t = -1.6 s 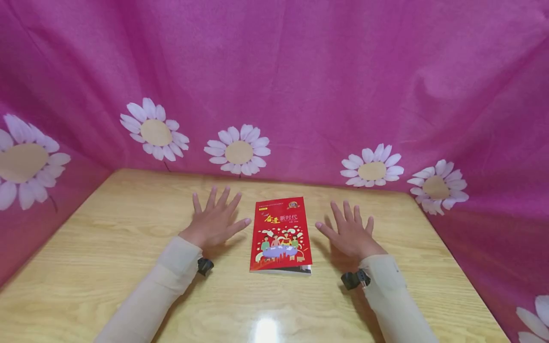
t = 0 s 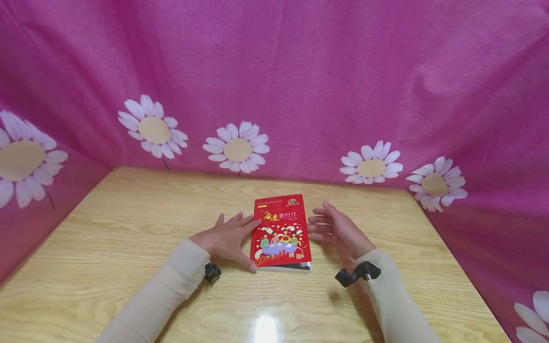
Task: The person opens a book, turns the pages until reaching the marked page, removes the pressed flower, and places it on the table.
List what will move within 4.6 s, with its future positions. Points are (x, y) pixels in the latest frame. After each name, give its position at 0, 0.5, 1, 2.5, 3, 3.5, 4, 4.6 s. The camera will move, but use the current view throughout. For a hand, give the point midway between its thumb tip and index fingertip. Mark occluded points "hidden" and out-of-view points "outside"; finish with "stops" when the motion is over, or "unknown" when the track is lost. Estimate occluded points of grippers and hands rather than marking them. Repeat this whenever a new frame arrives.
red paperback book: (281, 231) (282, 231) (284, 230) (280, 231) (274, 231) (262, 230) stops
right hand: (318, 204) (316, 206) (313, 206) (280, 221) (261, 227) (251, 230) unknown

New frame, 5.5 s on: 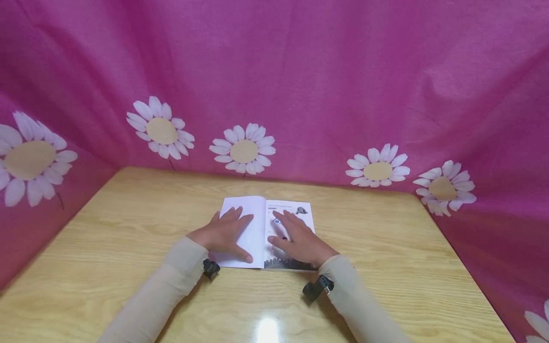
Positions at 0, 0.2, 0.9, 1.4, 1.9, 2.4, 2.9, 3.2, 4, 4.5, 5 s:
right hand: (275, 222) (291, 215) (304, 215) (300, 219) (299, 220) (294, 217) (307, 198) (306, 201) (265, 235) (261, 239) (260, 238)

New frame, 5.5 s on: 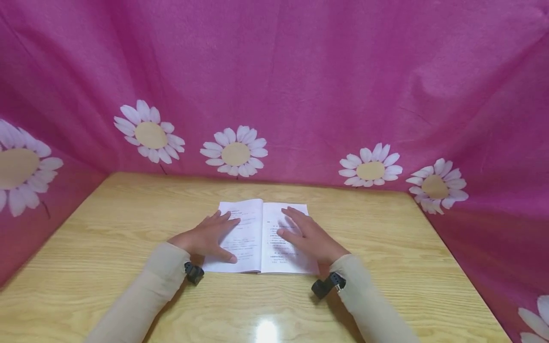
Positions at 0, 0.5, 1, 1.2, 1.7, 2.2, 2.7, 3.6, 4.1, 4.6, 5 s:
right hand: (284, 218) (301, 216) (302, 217) (302, 218) (301, 220) (299, 222) (301, 221) (302, 212) (308, 204) (305, 204) (299, 206)

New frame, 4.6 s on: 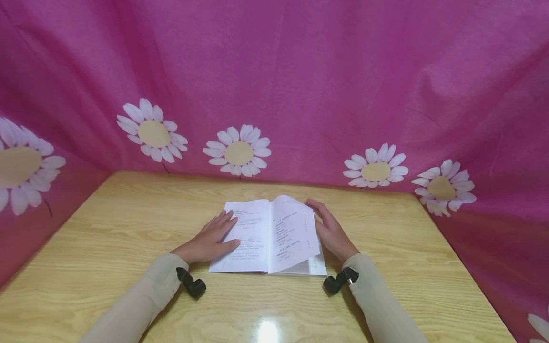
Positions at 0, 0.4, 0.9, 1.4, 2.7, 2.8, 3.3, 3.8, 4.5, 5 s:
left hand: (244, 227) (244, 229) (244, 230) (242, 220) (229, 202) (232, 204) (246, 229) (248, 236) (249, 238) unknown
right hand: (309, 205) (303, 206) (277, 230) (270, 236) (262, 242) (262, 242) (261, 242) (262, 242) (289, 222) (302, 224)

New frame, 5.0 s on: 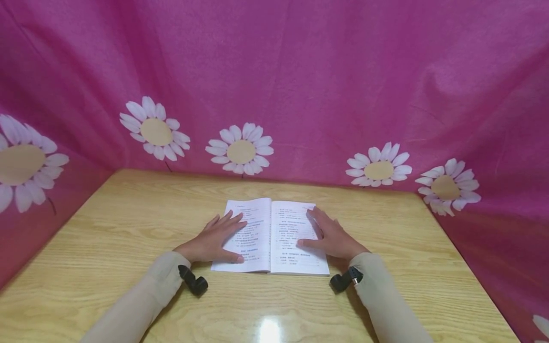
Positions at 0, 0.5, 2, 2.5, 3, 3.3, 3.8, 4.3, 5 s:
right hand: (305, 223) (303, 227) (301, 222) (307, 209) (311, 210) (312, 206) (304, 208) (275, 233) (266, 243)

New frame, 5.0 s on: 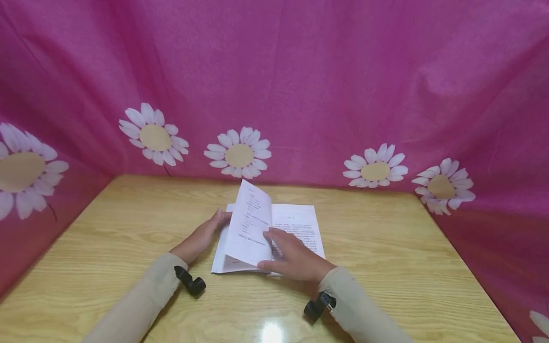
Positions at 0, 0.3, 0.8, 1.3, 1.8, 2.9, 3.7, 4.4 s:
left hand: (235, 211) (227, 204) (221, 195) (253, 224) (253, 239) unknown

